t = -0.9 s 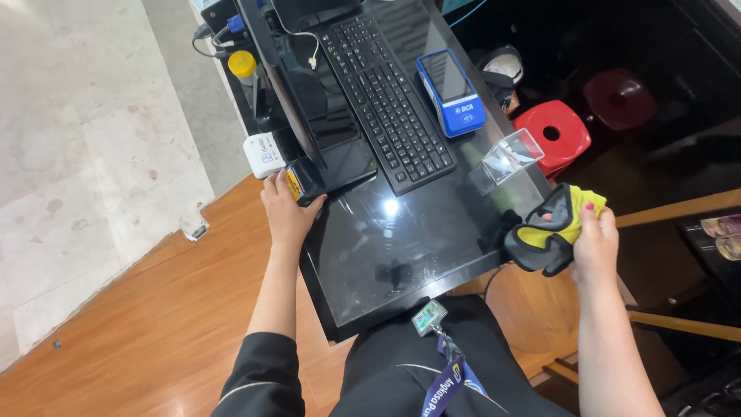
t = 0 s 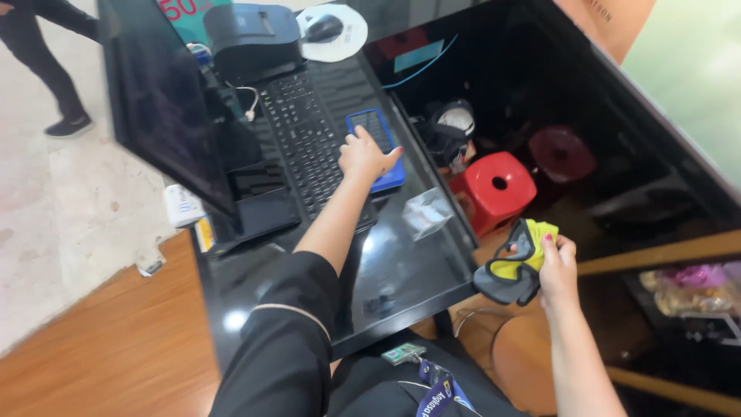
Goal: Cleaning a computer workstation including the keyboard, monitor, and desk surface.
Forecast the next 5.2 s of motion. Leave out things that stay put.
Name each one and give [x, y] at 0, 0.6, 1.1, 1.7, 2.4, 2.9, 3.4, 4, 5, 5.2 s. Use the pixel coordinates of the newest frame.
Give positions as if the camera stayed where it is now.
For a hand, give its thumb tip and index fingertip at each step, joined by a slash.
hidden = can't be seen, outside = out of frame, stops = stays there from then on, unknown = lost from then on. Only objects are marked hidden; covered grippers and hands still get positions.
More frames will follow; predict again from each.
yellow and grey cleaning cloth: [518, 263] [522, 197] [491, 165] [481, 93] [421, 30] outside [145, 89] [118, 65] outside outside
blue card payment terminal: [376, 148] [363, 114] [276, 284] [253, 254] [271, 236] stops
left hand: [399, 151]/[351, 128] [383, 129]/[321, 108] [284, 304]/[262, 260] [251, 258]/[251, 232] [220, 215]/[170, 220] [145, 165]/[100, 154] [182, 167]/[142, 158] [187, 165]/[162, 158] [171, 171]/[149, 168] [144, 146]/[125, 143]
right hand: [545, 233]/[542, 234] [537, 166]/[530, 167] [501, 131]/[495, 133] [483, 61]/[477, 63] [431, 9]/outside [169, 21]/outside [184, 123]/[121, 108] [149, 77]/[109, 69] outside outside

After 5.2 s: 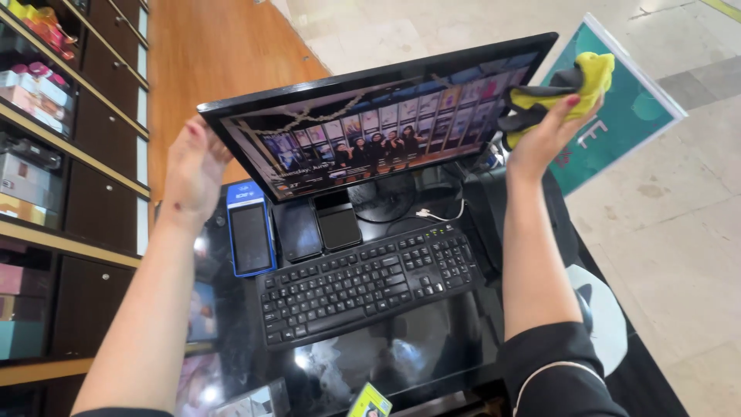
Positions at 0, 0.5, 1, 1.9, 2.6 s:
yellow and grey cleaning cloth: [562, 96] [435, 98] [324, 162] [394, 164] [413, 195]
left hand: [206, 126]/[230, 114] [182, 112]/[236, 106] [176, 105]/[229, 104] [187, 83]/[238, 77] [205, 88]/[254, 88]
right hand: [571, 95]/[594, 75] [385, 111]/[417, 75] [292, 177]/[277, 158] [385, 157]/[413, 160] [432, 193]/[444, 181]

